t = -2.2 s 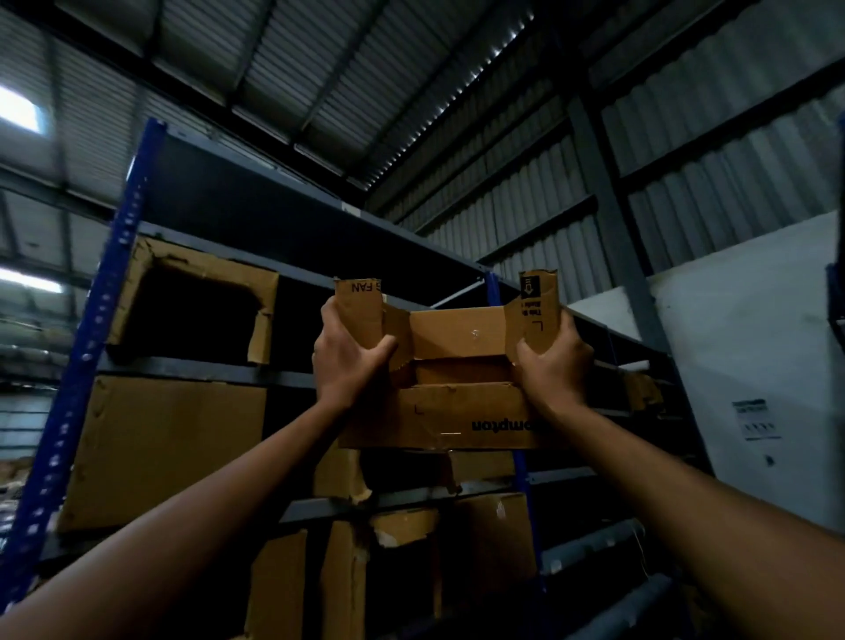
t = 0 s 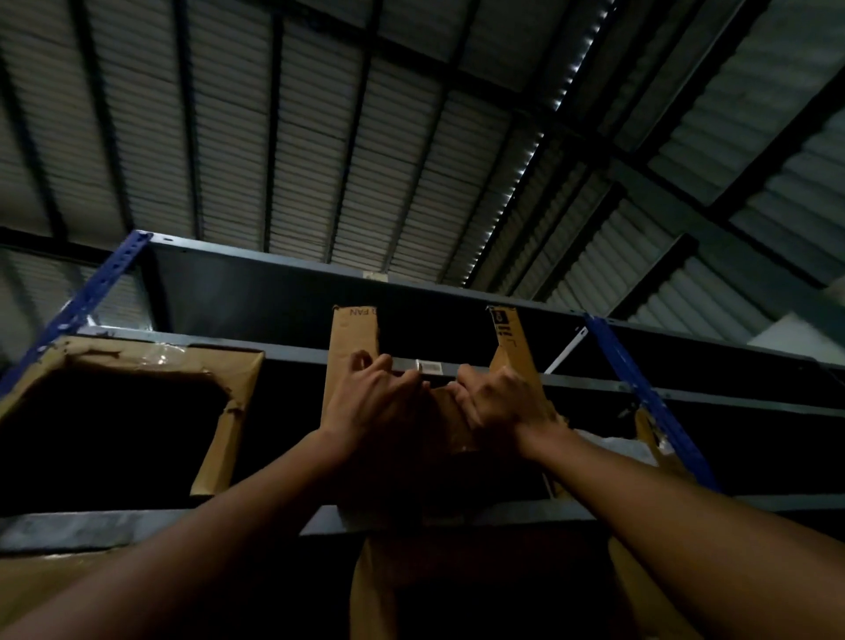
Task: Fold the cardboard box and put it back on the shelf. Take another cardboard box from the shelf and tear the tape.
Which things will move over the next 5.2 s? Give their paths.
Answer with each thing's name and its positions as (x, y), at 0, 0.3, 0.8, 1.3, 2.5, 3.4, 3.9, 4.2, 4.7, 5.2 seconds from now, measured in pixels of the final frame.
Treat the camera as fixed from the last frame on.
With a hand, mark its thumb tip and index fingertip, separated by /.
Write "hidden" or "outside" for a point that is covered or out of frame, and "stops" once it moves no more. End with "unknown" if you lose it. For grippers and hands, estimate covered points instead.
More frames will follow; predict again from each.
Crompton cardboard box with cut-out: (442, 422) (436, 442) (442, 452) (435, 461) (427, 461) (423, 457) (419, 454) (415, 458) stops
left hand: (416, 404)/(406, 403) (412, 428)/(403, 417) (432, 462)/(422, 422) (438, 486)/(416, 454) (426, 486)/(416, 456) (411, 473)/(408, 452) (427, 446)/(410, 413) (389, 440)/(362, 405) (388, 447)/(361, 414) (381, 450)/(367, 407)
right hand: (443, 353)/(464, 395) (450, 411)/(457, 417) (467, 456)/(465, 438) (460, 488)/(452, 454) (453, 484)/(435, 458) (437, 496)/(435, 458) (428, 481)/(432, 439) (424, 473)/(437, 455) (432, 488)/(437, 435) (424, 478)/(428, 431)

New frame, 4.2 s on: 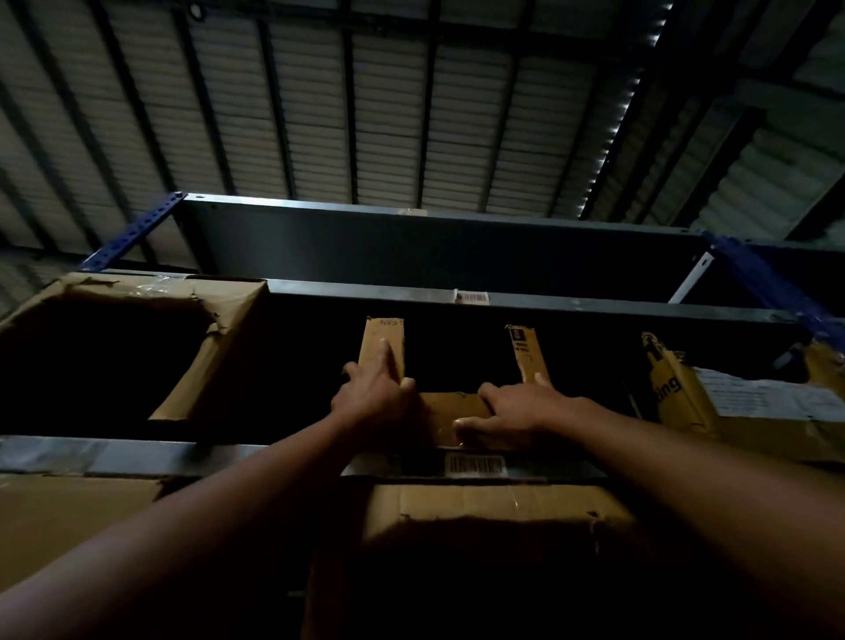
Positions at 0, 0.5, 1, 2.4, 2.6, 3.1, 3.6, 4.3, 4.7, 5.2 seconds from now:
Crompton cardboard box with cut-out: (452, 406) (451, 407) (451, 405) (403, 397) (403, 397) (403, 397) (403, 397) (403, 397) (403, 397) hidden
torn taped cardboard box with cut-out: (125, 350) (125, 350) (125, 350) (117, 349) (130, 349) (148, 356) (106, 324) outside outside hidden
left hand: (409, 379)/(377, 339) (407, 386)/(376, 349) (380, 377)/(364, 325) outside outside (3, 370)/outside outside outside outside unknown
right hand: (454, 420)/(479, 403) (465, 438)/(477, 374) (447, 419)/(457, 364) (131, 383)/(183, 320) (165, 377)/(224, 312) (229, 386)/(249, 318) (153, 308)/(174, 229) outside outside unknown

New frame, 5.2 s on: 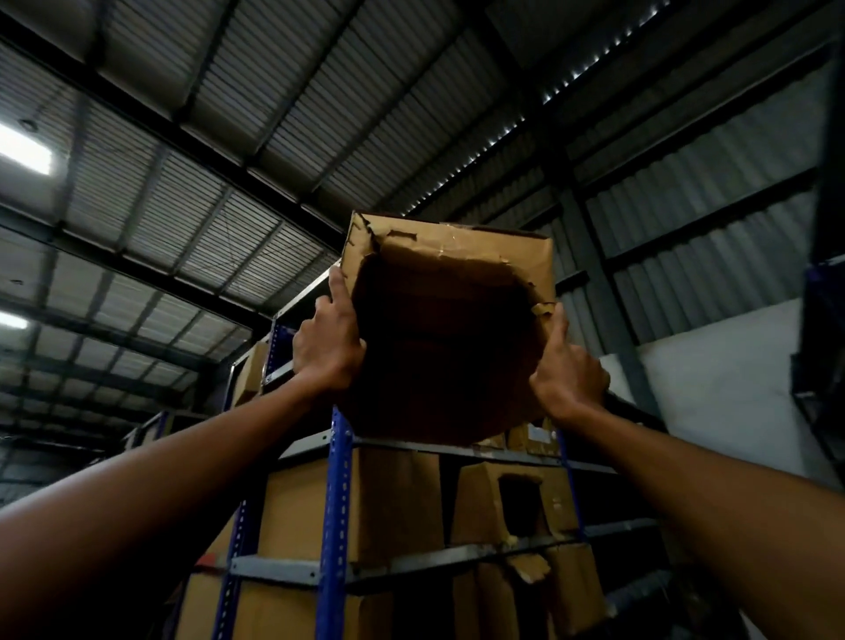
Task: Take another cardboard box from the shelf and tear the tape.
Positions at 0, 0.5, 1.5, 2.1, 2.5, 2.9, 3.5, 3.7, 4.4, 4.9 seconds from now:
torn taped cardboard box with cut-out: (446, 333) (494, 533) hidden hidden hidden hidden outside outside (649, 512) (569, 396)
left hand: (358, 335)/(332, 264) (372, 518)/(338, 433) outside outside outside unknown
right hand: (544, 367)/(571, 296) (633, 514)/(635, 403) unknown

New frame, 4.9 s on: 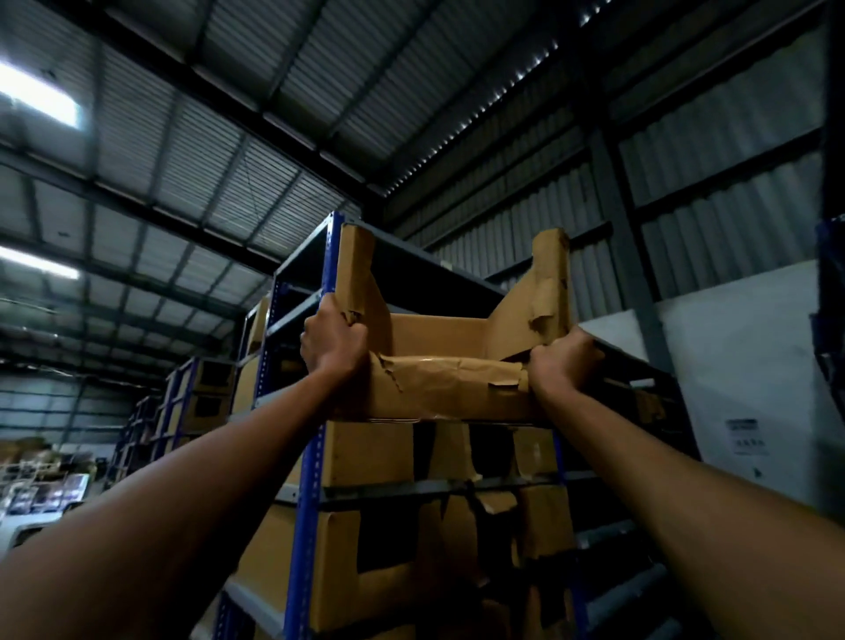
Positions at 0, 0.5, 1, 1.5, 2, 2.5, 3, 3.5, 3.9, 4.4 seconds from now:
torn taped cardboard box with cut-out: (449, 356) (451, 369) (464, 355) (456, 353) (436, 358) (440, 357) (422, 365) (426, 366) (418, 368) (388, 364)
left hand: (352, 327)/(344, 313) (378, 346)/(368, 329) (402, 323)/(393, 314) (396, 326)/(389, 314) (383, 329)/(372, 311) (406, 326)/(396, 301) (386, 332)/(385, 303) (424, 354)/(405, 356) (412, 350)/(396, 361) (389, 351)/(374, 352)
right hand: (545, 351)/(559, 339) (520, 369)/(523, 358) (527, 352)/(529, 347) (516, 355)/(520, 348) (493, 357)/(505, 349) (480, 357)/(512, 338) (433, 372)/(441, 370) (433, 368)/(441, 364) (428, 373)/(429, 366) (397, 369)/(399, 366)

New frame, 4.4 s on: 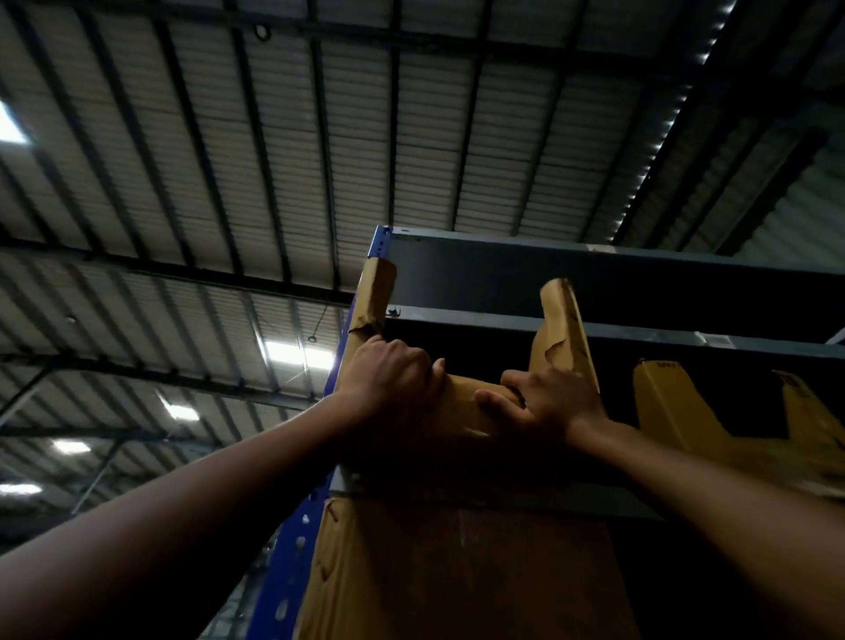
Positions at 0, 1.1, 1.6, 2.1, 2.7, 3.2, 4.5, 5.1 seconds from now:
torn taped cardboard box with cut-out: (462, 393) (451, 400) (453, 402) (453, 402) (452, 401) (451, 399) (430, 422) (430, 422)
left hand: (447, 351)/(422, 372) (442, 385)/(407, 408) (433, 390)/(402, 419) (433, 396)/(406, 420) (432, 398)/(406, 417) (430, 408)/(414, 423) (558, 517)/(533, 444) outside
right hand: (479, 392)/(506, 402) (451, 418)/(485, 433) (449, 425)/(486, 439) (446, 430)/(481, 445) (447, 428)/(483, 446) (453, 430)/(478, 437) (670, 600)/(617, 486) outside

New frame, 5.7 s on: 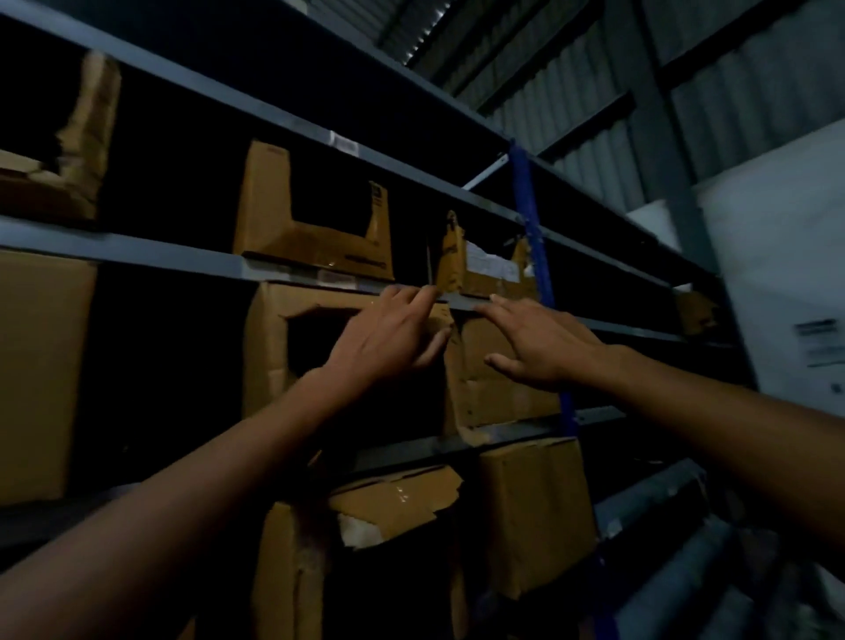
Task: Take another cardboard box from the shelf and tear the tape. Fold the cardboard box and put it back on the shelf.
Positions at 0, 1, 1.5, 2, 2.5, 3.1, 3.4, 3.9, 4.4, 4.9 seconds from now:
plain stapled cardboard box: (504, 383) (504, 383) (513, 372) (501, 371) (513, 369) (561, 357) (573, 352) (648, 338) (703, 345) outside
left hand: (450, 324)/(439, 283) (529, 376)/(503, 355) (498, 373)/(467, 360) (486, 379)/(460, 385) (498, 381)/(475, 391) (532, 365)/(505, 378) (532, 367)/(503, 382) (603, 347)/(549, 359) (644, 351)/(577, 378) outside/(748, 422)
right hand: (481, 354)/(471, 297) (597, 380)/(589, 343) (554, 392)/(558, 359) (541, 383)/(552, 378) (556, 380)/(552, 385) (608, 366)/(614, 386) (642, 359)/(640, 380) (726, 362)/(755, 358) (830, 378)/(844, 363) outside

